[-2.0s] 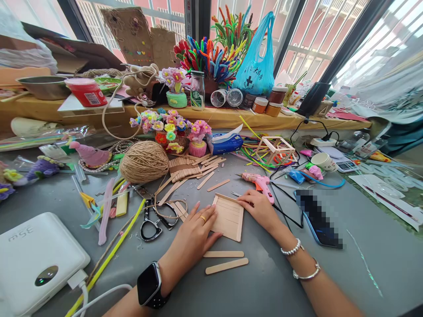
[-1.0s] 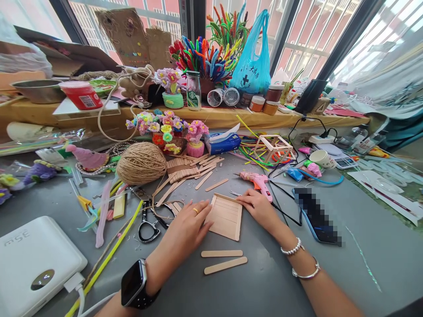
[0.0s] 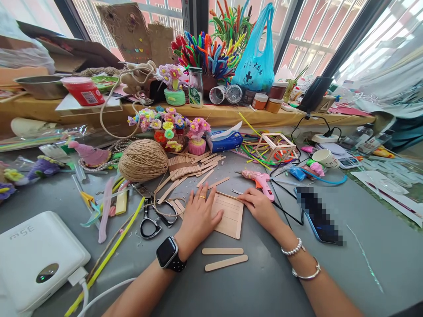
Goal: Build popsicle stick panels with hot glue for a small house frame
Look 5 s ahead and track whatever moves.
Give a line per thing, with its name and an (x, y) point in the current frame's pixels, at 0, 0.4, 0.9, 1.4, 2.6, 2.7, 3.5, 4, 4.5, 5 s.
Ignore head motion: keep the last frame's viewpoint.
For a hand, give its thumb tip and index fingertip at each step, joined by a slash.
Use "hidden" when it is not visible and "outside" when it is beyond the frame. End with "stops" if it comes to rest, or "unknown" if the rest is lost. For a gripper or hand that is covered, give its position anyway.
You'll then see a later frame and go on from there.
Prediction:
left hand: (219, 210)/(215, 189) (219, 209)/(216, 190) (220, 208)/(217, 188) (219, 209)/(217, 190) (212, 207)/(220, 195) (212, 206)/(220, 196) (210, 205)/(219, 192) (215, 209)/(224, 194) (214, 206)/(220, 194) (211, 207)/(220, 192)
right hand: (242, 199)/(235, 200) (242, 198)/(237, 199) (242, 198)/(238, 201) (238, 205)/(235, 201) (241, 202)/(237, 203) (241, 202)/(237, 203) (241, 205)/(238, 200) (234, 240)/(230, 198) (238, 238)/(231, 201) (237, 242)/(230, 200)

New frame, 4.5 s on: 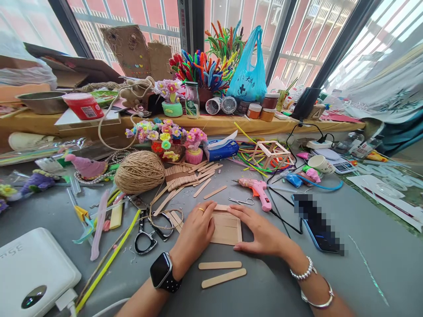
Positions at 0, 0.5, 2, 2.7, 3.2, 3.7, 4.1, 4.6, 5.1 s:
wooden popsicle stick: (220, 265) (220, 265) (220, 265) (226, 254) (225, 243) (226, 240) stops
left hand: (211, 217)/(218, 204) (209, 217)/(217, 202) (205, 212)/(211, 198) (204, 225)/(213, 216) (211, 248)/(217, 237) (207, 243)/(214, 240) (208, 242)/(214, 239) (211, 265)/(228, 252) (212, 263)/(228, 250)
right hand: (237, 250)/(228, 210) (236, 254)/(228, 210) (227, 269)/(224, 263) (243, 257)/(233, 253) (242, 248)/(231, 242) (244, 242)/(237, 237) (248, 241)/(241, 239) (256, 256)/(244, 237) (250, 265)/(243, 239)

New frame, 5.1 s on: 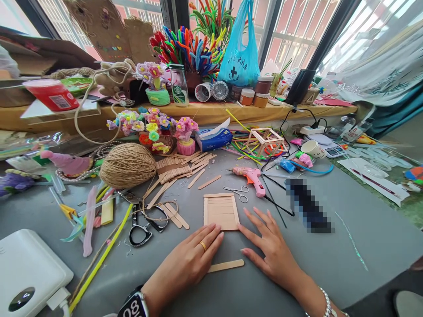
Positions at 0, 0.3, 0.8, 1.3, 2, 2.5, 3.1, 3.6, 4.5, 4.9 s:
wooden popsicle stick: (219, 195) (219, 195) (219, 195) (219, 195) (219, 195) (219, 195) (219, 195) (219, 195) (218, 196) (228, 183)
right hand: (245, 248)/(237, 225) (246, 246)/(237, 225) (246, 246)/(238, 224) (246, 245)/(237, 225) (225, 231)/(221, 197) (225, 226)/(222, 198) (225, 227)/(222, 197) unknown

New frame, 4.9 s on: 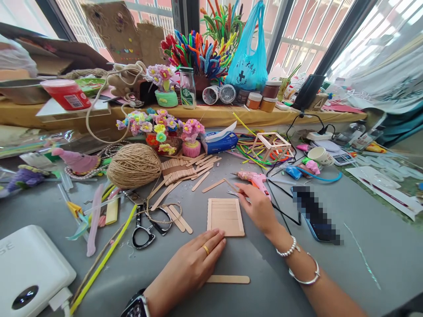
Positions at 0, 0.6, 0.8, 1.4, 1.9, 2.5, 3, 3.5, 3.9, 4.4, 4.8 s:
wooden popsicle stick: (227, 234) (227, 233) (227, 234) (226, 232) (226, 233) (227, 234) (226, 234) (196, 188) (199, 191) (203, 191) (206, 187)
wooden popsicle stick: (233, 188) (246, 202) (246, 191) (241, 184) (240, 187) stops
left hand: (211, 256)/(226, 243) (210, 256)/(227, 243) (210, 256)/(227, 244) (209, 256)/(226, 244) (210, 257)/(227, 243) (212, 254)/(226, 243) (213, 243)/(222, 235) (199, 196)/(200, 193) (204, 194)/(205, 193) (206, 194)/(208, 194) (208, 193)/(211, 192)
right hand: (241, 195)/(234, 187) (248, 206)/(244, 195) (246, 196)/(243, 194) (239, 192)/(238, 190) (238, 195)/(238, 194) stops

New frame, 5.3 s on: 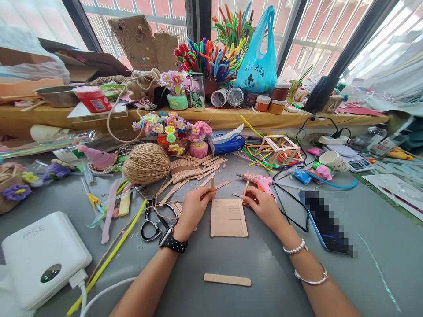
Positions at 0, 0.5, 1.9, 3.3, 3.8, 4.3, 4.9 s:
wooden popsicle stick: (213, 187) (216, 186) (216, 187) (215, 187) (215, 187) (211, 197) (206, 200)
wooden popsicle stick: (245, 189) (245, 189) (243, 187) (242, 188) (242, 188) (249, 201) (250, 198)
left hand: (213, 192)/(219, 191) (214, 192)/(220, 195) (214, 194)/(220, 195) (214, 193)/(220, 194) (214, 193)/(220, 194) (209, 203)/(208, 212) (208, 202)/(204, 200)
right hand: (243, 197)/(243, 199) (243, 197)/(242, 198) (243, 192)/(240, 194) (242, 192)/(240, 195) (242, 192)/(239, 195) (250, 206)/(245, 200) (251, 205)/(250, 205)

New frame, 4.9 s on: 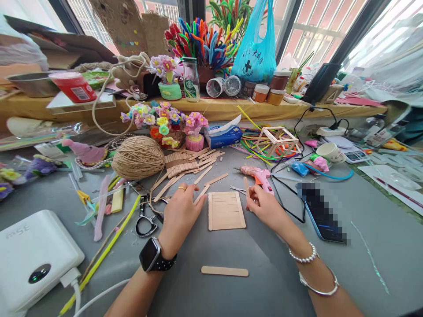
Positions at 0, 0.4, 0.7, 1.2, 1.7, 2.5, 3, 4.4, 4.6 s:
square popsicle stick panel: (226, 210) (226, 209) (224, 217) (224, 211) (219, 211) (193, 200) (161, 182) (213, 191) (213, 190)
wooden popsicle stick: (202, 195) (205, 188) (206, 187) (206, 187) (206, 187) hidden hidden hidden hidden
wooden popsicle stick: (247, 191) (241, 192) (238, 192) (249, 190) (241, 196) (223, 213) stops
popsicle stick house frame: (278, 143) (278, 143) (278, 143) (278, 143) (278, 143) (280, 135) (207, 204) (201, 213) (196, 201)
left hand: (204, 196)/(200, 194) (211, 201)/(209, 192) (216, 199)/(214, 195) (212, 193)/(210, 195) (208, 190)/(207, 195) (179, 179)/(181, 182) (129, 165)/(134, 168) (202, 194)/(201, 207) (201, 194)/(206, 188)
right hand: (248, 199)/(247, 199) (244, 199)/(242, 200) (241, 199)/(239, 200) (246, 191)/(241, 194) (237, 194)/(238, 207) (268, 143)/(272, 141) (204, 230)/(211, 219) (229, 186)/(231, 186) (228, 190)/(231, 187)

